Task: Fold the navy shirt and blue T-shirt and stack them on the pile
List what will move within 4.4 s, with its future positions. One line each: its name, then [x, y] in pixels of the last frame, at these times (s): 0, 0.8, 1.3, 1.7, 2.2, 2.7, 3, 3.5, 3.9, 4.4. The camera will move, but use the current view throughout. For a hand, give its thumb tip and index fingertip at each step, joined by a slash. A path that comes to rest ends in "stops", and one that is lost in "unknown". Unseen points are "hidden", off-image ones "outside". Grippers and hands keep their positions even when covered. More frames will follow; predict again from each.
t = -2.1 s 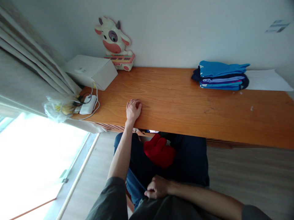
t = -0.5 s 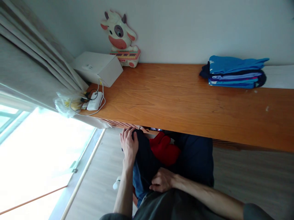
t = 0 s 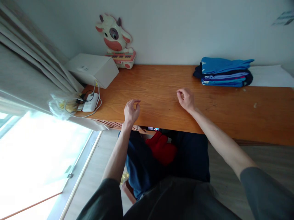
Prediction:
left hand: [138, 105]/[141, 102] [146, 100]/[142, 94] [146, 100]/[142, 94] unknown
right hand: [178, 94]/[177, 96] [177, 95]/[177, 89] [173, 96]/[178, 86] [172, 95]/[180, 87] [173, 95]/[180, 87] [173, 95]/[180, 87] [171, 96]/[180, 83] [171, 96]/[179, 85] [171, 96]/[179, 87] [171, 97]/[178, 88]

